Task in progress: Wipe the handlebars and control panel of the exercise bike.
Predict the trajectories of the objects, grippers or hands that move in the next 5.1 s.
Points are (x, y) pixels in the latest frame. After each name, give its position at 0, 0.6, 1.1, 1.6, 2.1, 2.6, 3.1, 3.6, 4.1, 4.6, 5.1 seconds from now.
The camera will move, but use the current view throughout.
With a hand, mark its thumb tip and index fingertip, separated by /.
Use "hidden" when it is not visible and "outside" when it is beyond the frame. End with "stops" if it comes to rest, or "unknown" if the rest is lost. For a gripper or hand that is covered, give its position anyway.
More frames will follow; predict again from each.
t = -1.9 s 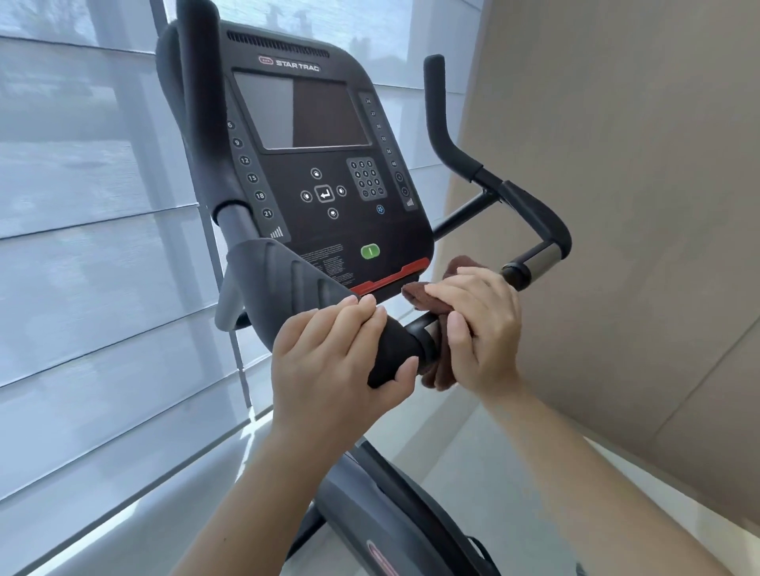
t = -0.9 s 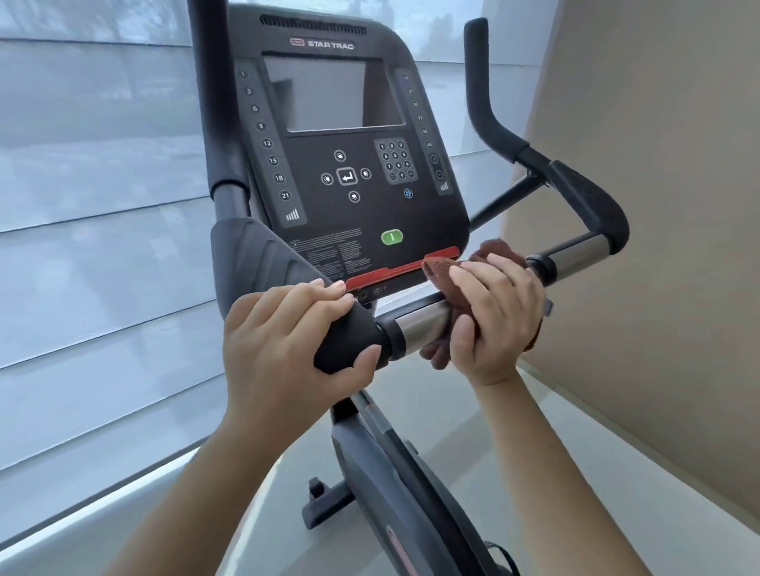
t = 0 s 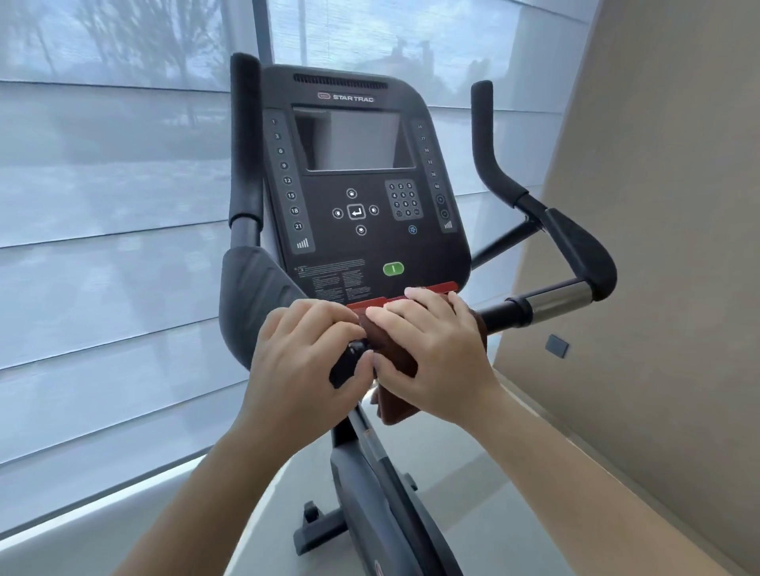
brown cleaning cloth: (410, 354) (507, 333) (514, 325) (519, 322) (537, 313) (562, 302) (559, 309) (557, 306) (556, 295) (565, 290) (564, 293)
left hand: (368, 346)/(355, 341) (417, 350)/(403, 336) (449, 348)/(441, 329) (452, 338)/(439, 326) (439, 350)/(441, 327) (493, 334)/(496, 321) (502, 321)/(499, 312) (513, 312)/(499, 305) (504, 318)/(498, 310) (510, 316)/(505, 308) (516, 314)/(512, 306)
right hand: (374, 345)/(374, 315) (468, 302)/(454, 300) (482, 311)/(478, 297) (494, 308)/(487, 292) (529, 296)/(516, 283) (564, 281)/(546, 275) (529, 285)/(512, 286) (523, 287)/(501, 289) (556, 287)/(541, 273) (562, 294)/(554, 269) unknown

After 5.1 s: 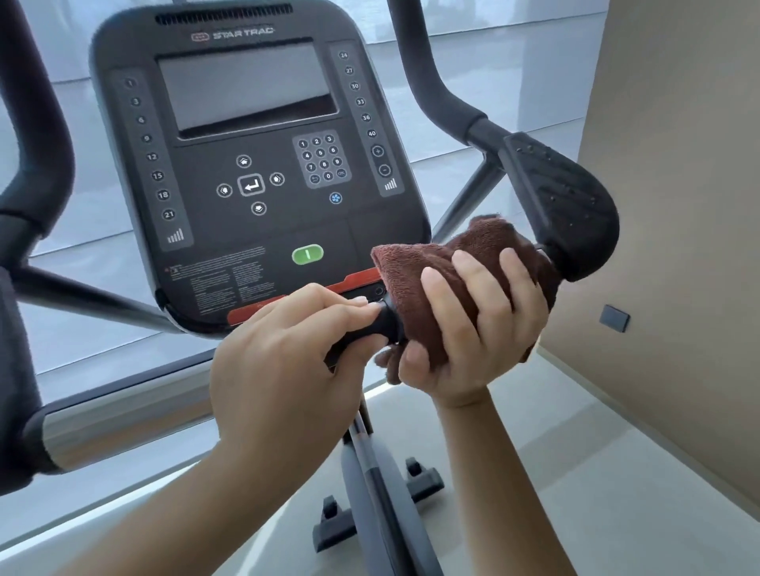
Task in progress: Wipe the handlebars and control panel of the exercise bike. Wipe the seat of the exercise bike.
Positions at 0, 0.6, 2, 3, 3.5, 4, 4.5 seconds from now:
brown cleaning cloth: (480, 278) (481, 283) (432, 406) hidden hidden hidden hidden
left hand: (377, 326)/(375, 311) (375, 331)/(373, 313) (264, 485)/(271, 426) unknown

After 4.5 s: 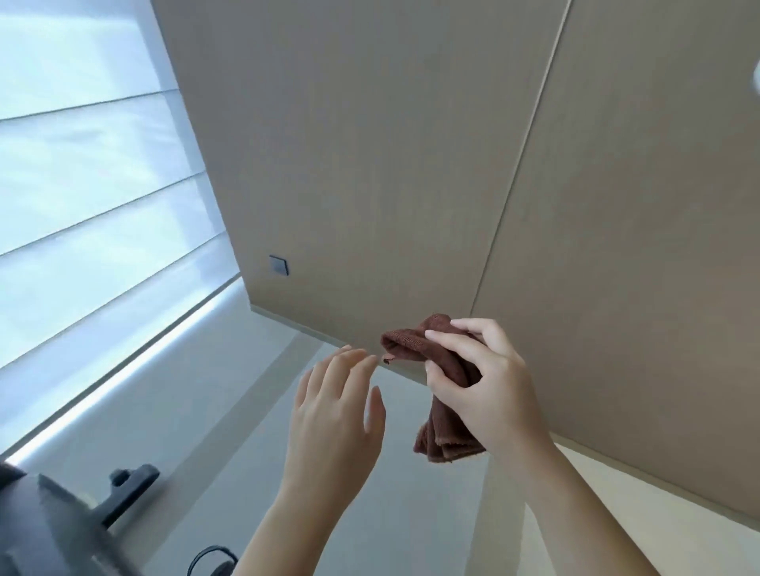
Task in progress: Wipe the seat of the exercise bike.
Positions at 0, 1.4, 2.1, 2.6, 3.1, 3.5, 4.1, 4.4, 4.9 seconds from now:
brown cleaning cloth: (444, 380) outside outside outside outside outside outside outside outside
left hand: (369, 403)/(372, 370) outside outside outside outside outside outside outside outside
right hand: (428, 366)/(423, 337) outside outside outside outside outside outside outside outside

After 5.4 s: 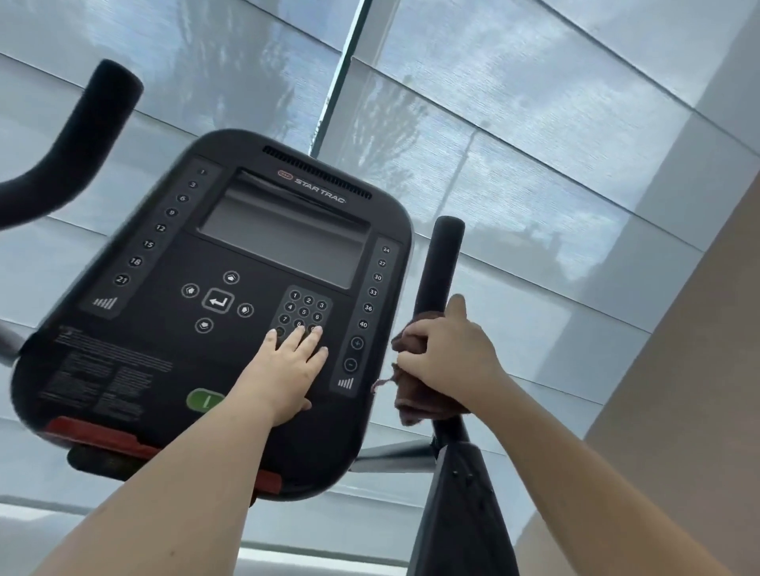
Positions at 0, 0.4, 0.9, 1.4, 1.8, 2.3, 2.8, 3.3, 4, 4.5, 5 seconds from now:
brown cleaning cloth: (424, 366) (450, 360) (478, 414) (495, 493) (488, 489) outside (452, 478) (460, 494) outside outside outside
left hand: (312, 394)/(328, 337) (335, 378)/(338, 319) (439, 497)/(436, 413) outside/(454, 548) outside outside outside outside outside outside outside
right hand: (398, 347)/(398, 334) (438, 348)/(414, 324) (457, 396)/(445, 378) (476, 484)/(444, 451) (462, 479)/(439, 434) outside/(488, 552) (423, 457)/(412, 405) (421, 476)/(414, 441) outside outside (467, 541)/(452, 510)

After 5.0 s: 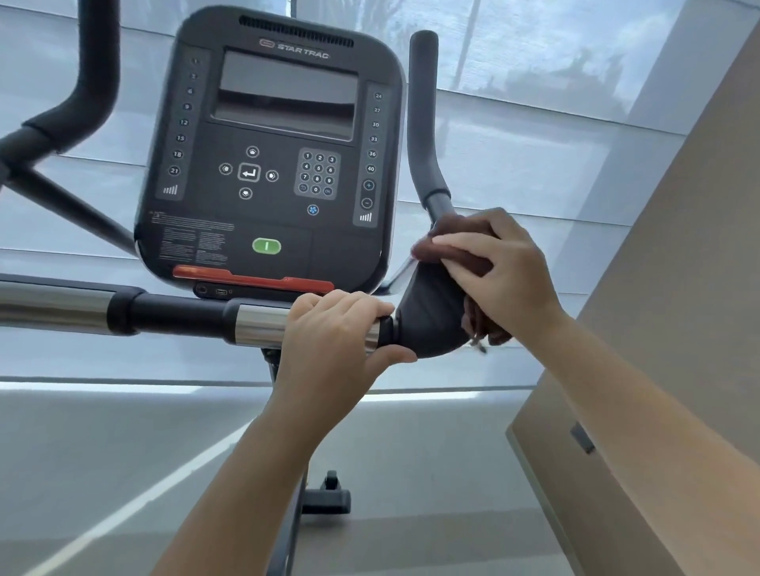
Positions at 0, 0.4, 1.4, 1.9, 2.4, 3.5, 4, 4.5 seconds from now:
brown cleaning cloth: (470, 271) (480, 271) (517, 257) (506, 307) (511, 308) (452, 350) (470, 329) (499, 260)
left hand: (417, 354)/(383, 322) (417, 354)/(389, 315) (457, 339)/(391, 316) (464, 343)/(395, 318) (468, 336)/(400, 315) (376, 336)/(391, 302) (381, 329)/(391, 297) (424, 356)/(384, 319)
right hand: (443, 253)/(432, 238) (458, 251)/(448, 235) (498, 243)/(506, 218) (486, 291)/(498, 266) (495, 288)/(510, 259) (439, 322)/(471, 310) (457, 298)/(471, 276) (471, 246)/(463, 220)

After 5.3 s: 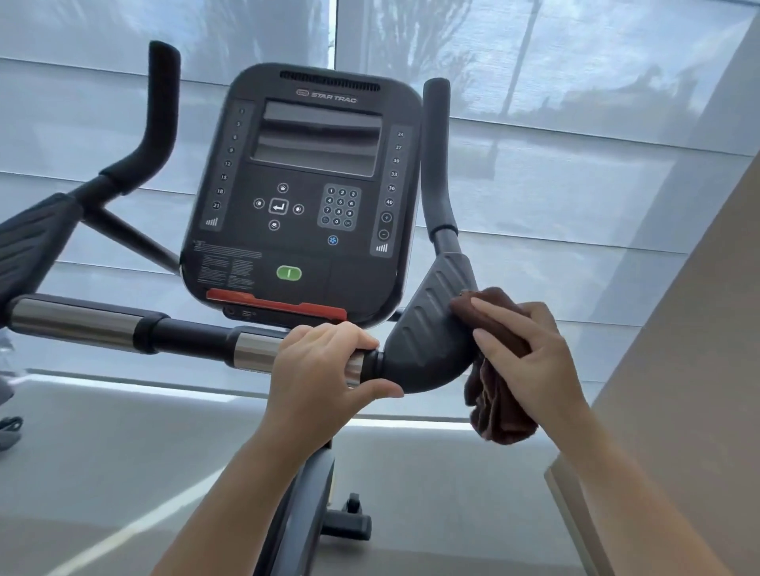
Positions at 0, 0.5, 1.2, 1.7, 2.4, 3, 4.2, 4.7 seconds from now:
brown cleaning cloth: (496, 356) (462, 362) (447, 422) outside outside hidden outside outside
left hand: (412, 381)/(370, 354) (389, 378)/(374, 341) (365, 395)/(356, 344) outside outside unknown
right hand: (476, 328)/(470, 297) (429, 341)/(421, 312) (415, 407)/(403, 375) outside/(454, 556) outside unknown

